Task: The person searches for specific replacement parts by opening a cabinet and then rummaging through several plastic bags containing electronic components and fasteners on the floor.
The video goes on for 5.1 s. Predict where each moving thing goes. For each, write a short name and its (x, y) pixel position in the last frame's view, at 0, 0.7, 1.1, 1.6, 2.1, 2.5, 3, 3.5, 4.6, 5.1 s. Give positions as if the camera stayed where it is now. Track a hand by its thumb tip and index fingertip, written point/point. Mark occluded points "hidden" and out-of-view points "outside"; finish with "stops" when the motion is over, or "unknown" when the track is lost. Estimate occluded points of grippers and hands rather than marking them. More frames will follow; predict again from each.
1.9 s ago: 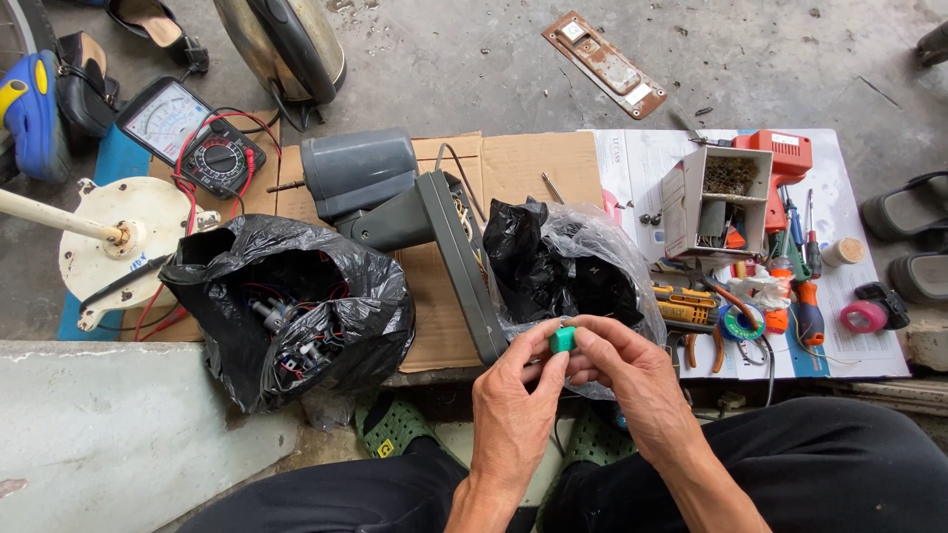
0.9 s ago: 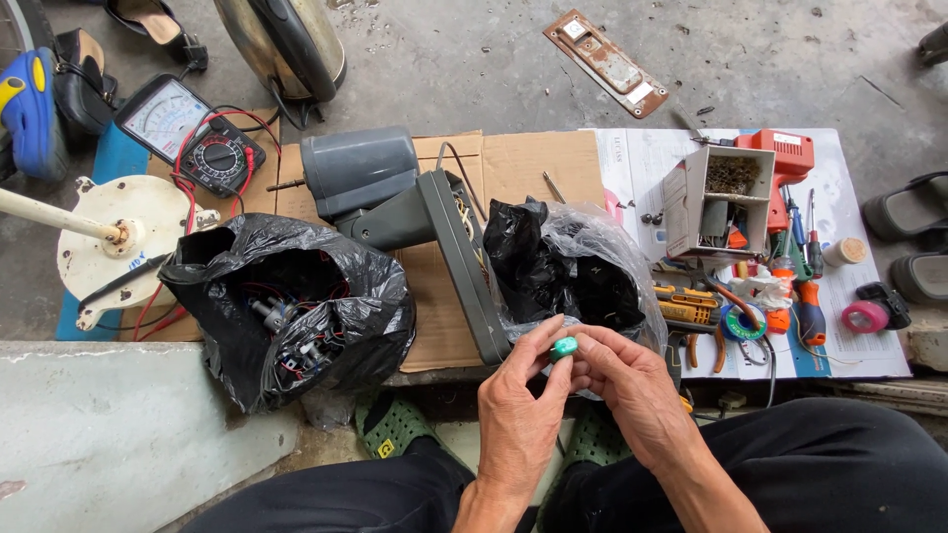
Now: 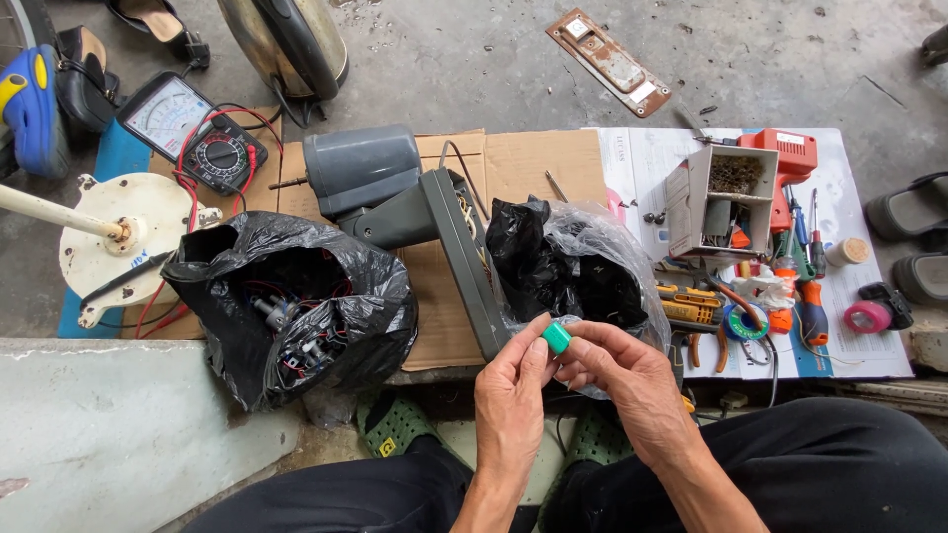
small green capacitor: (555, 338) (565, 340) (581, 349) (582, 346) (578, 345) (576, 346) (575, 342) stops
left hand: (540, 347)/(549, 321) (559, 360)/(559, 324) (581, 372)/(576, 331) (583, 371)/(575, 333) (581, 370)/(571, 336) (579, 369)/(571, 336) (579, 367)/(570, 332) (579, 366)/(570, 332) (580, 366)/(571, 331) (574, 360)/(573, 328)
right hand: (578, 346)/(560, 334) (578, 347)/(562, 334) (597, 336)/(583, 343) (606, 330)/(580, 333) (605, 331)/(580, 331) (603, 332)/(579, 331) (604, 331)/(578, 328) (599, 335)/(577, 330) (604, 330)/(578, 328) (587, 347)/(584, 315)

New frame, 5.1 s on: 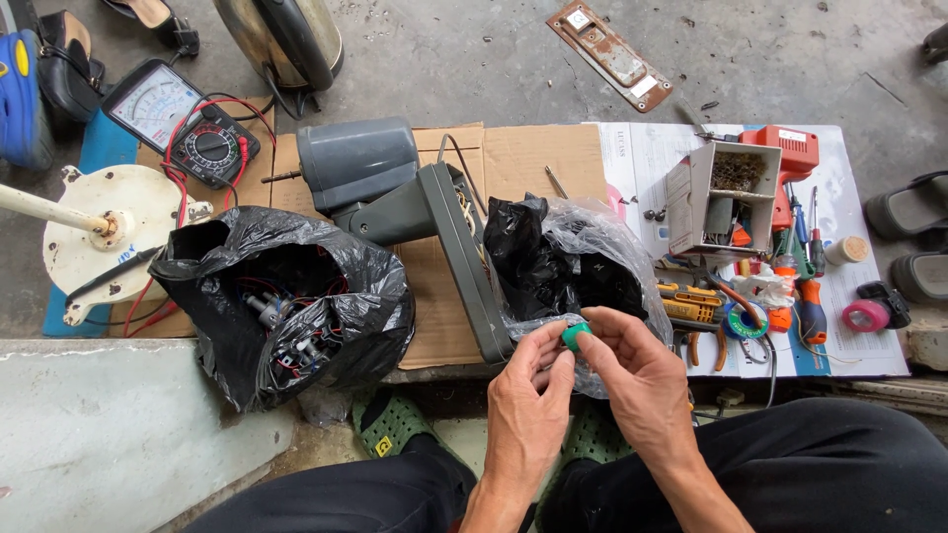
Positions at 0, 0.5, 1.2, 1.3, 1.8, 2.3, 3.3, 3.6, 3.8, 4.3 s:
small green capacitor: (575, 336) (559, 338) (597, 310) (588, 300) (555, 283) (553, 308) hidden hidden hidden hidden
left hand: (572, 359)/(570, 327) (551, 345)/(562, 322) (594, 308)/(587, 309) (588, 298)/(580, 298) (553, 281)/(532, 246) (551, 313)/(542, 287) (563, 349)/(578, 296) (585, 319)/(600, 297) (551, 293)/(556, 269) (597, 368)/(573, 336)
right hand: (584, 346)/(581, 314) (560, 368)/(580, 305) (706, 267)/(697, 237) (701, 269)/(695, 248) (644, 317)/(635, 307) (591, 308)/(574, 293) (617, 252)/(621, 210) (612, 251)/(598, 188) (638, 228)/(609, 175) (592, 229)/(603, 161)

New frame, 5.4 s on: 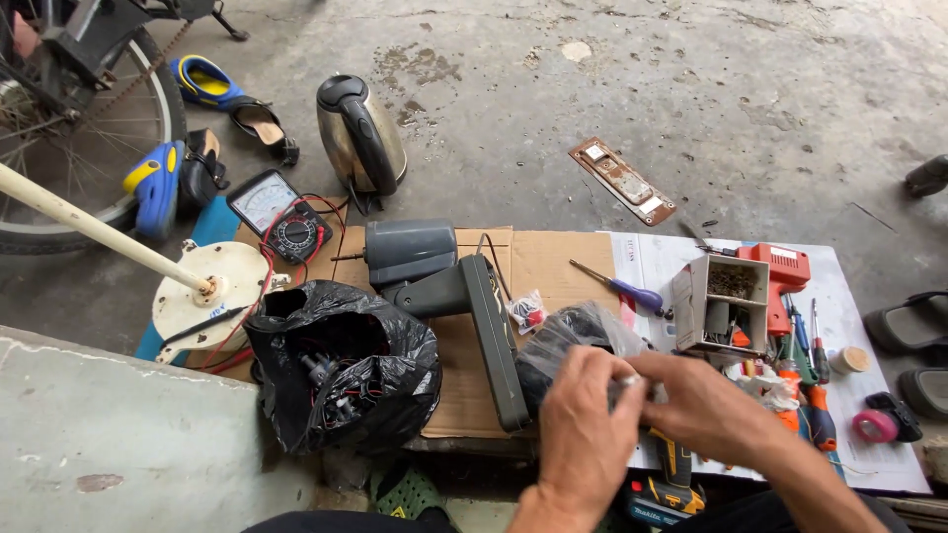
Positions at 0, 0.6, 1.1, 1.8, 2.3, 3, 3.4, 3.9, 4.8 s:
clear plastic bag with black inner bag: (581, 360) (576, 370) (574, 384) (571, 389) (588, 379) (605, 353) (598, 355) (585, 407) (264, 465)
left hand: (638, 386)/(628, 384) (596, 355)/(619, 360) (630, 385)/(634, 424) (626, 425)/(637, 405) (618, 339)/(629, 318) (601, 363)/(589, 386) (585, 397)/(575, 412) (581, 301)/(544, 334) (138, 346)/(228, 361)
right hand: (631, 409)/(619, 393) (665, 384)/(656, 355) (606, 385)/(597, 371) (596, 361)/(580, 366) (650, 299)/(634, 308) (610, 302)/(630, 312) (610, 292)/(635, 310) (656, 256)/(630, 261) (414, 453)/(410, 438)

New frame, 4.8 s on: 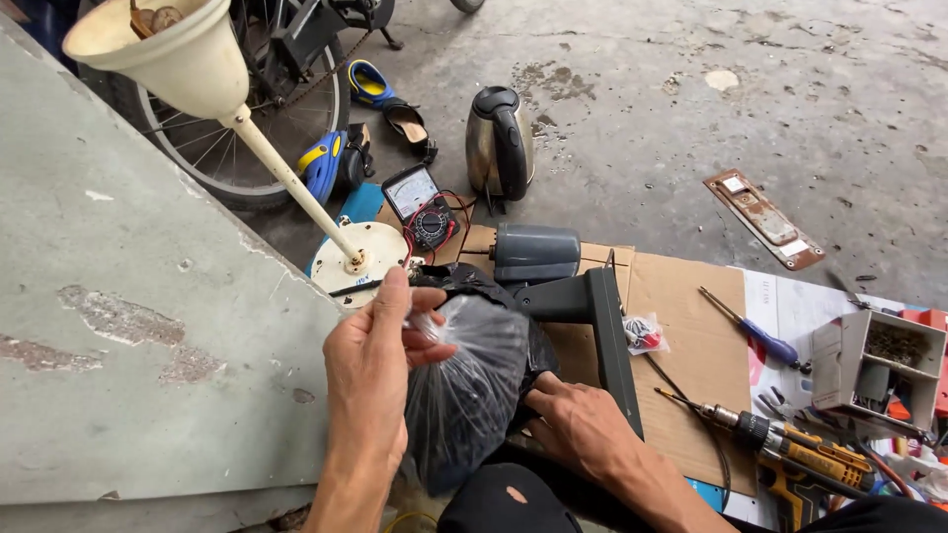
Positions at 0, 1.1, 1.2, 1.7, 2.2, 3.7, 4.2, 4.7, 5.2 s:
clear plastic bag with black inner bag: (462, 388) (501, 387) (512, 388) (538, 266) (512, 364) (473, 325) (499, 317) stops
large black plastic bag of components: (496, 333) (451, 304) (451, 304) (479, 368) (466, 355) (498, 336) (538, 277) stops
small clear packet with red and white parts: (643, 335) (643, 335) (643, 335) hidden hidden (643, 328) (693, 287) (727, 235) (727, 248)
left hand: (393, 274)/(440, 301) (528, 265)/(538, 305) (558, 263)/(560, 309) (529, 450)/(494, 411) (500, 442)/(489, 441) (469, 362)/(476, 310) (524, 324)/(509, 318) (710, 232)/(720, 216) (693, 227)/(714, 226)
right hand: (538, 426)/(535, 411) (488, 369)/(520, 315) (504, 337)/(541, 328) (601, 237)/(586, 252) (551, 366)/(559, 363) (665, 323)/(686, 332) (694, 303)/(698, 308) (791, 273)/(800, 236) (782, 242)/(769, 251)

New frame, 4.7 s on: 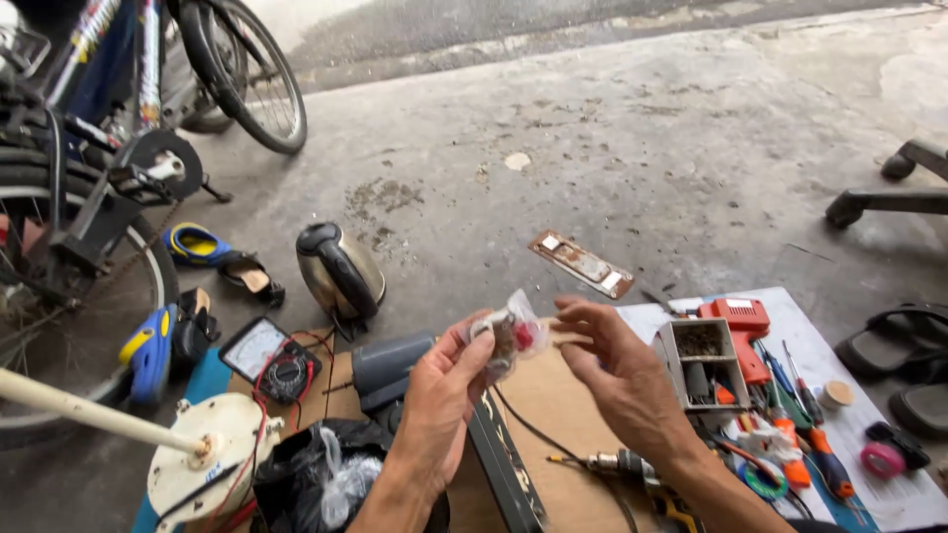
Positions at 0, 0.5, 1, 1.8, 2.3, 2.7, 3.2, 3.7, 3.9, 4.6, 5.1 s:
small clear packet with red and white parts: (508, 335) (516, 340) (504, 347) (497, 361) (490, 365) (487, 368) (490, 366) (487, 368) (490, 375) (512, 370) (502, 372)
left hand: (488, 342)/(500, 318) (476, 338)/(501, 325) (502, 359)/(506, 338) (501, 359)/(509, 355) (498, 357)/(502, 354) (506, 365)/(506, 376) (496, 358)/(500, 357) (490, 359)/(504, 360) (507, 362)/(511, 367) (514, 368)/(522, 361) (506, 355)/(511, 362)
right hand: (565, 355)/(559, 321) (550, 329)/(548, 336) (553, 343)/(545, 311) (532, 350)/(520, 331) (524, 358)/(523, 351) (515, 367)/(512, 354) (529, 354)/(522, 337) (516, 366)/(512, 358) (517, 364)/(517, 356) (542, 334)/(538, 345) (538, 340)/(539, 329)

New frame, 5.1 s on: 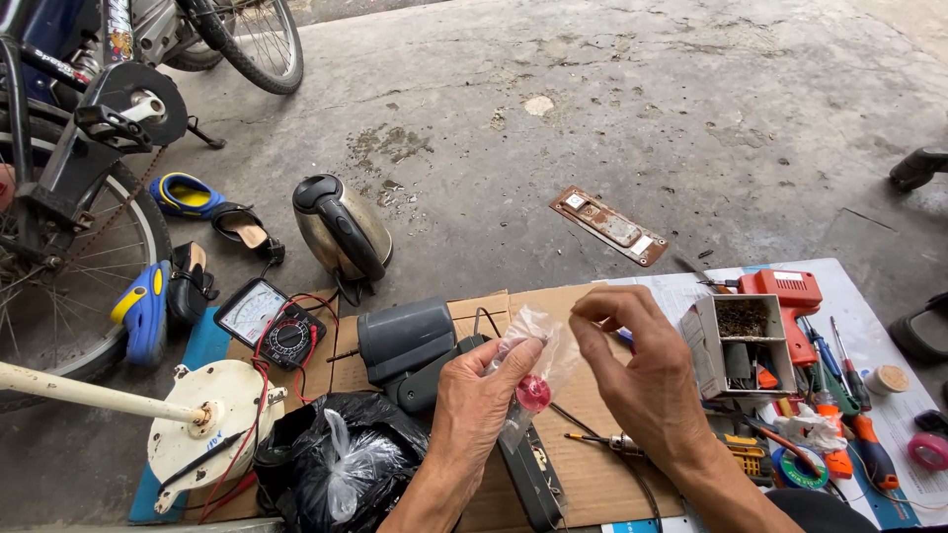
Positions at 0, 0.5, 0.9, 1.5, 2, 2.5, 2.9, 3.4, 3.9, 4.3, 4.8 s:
small clear packet with red and white parts: (533, 370) (522, 380) (537, 371) (539, 392) (538, 395) (531, 354) (520, 341) (532, 354) (528, 359) (534, 347) (496, 351)
left hand: (538, 350)/(541, 356) (538, 356)/(540, 360) (547, 348)/(556, 360) (539, 369)/(549, 363) (529, 351)/(548, 389) (535, 367)/(515, 348) (482, 327)/(505, 333) (509, 335)/(515, 333) (521, 343)/(528, 335) (500, 324)/(513, 323) (461, 340)/(468, 337)
right hand: (577, 334)/(579, 321) (551, 356)/(547, 342) (559, 342)/(558, 332) (653, 302)/(649, 237) (559, 357)/(560, 361) (594, 325)/(586, 314) (611, 323)/(587, 332) (555, 359)/(534, 347) (555, 359)/(535, 347) (579, 337)/(560, 339) (727, 272)/(701, 270)

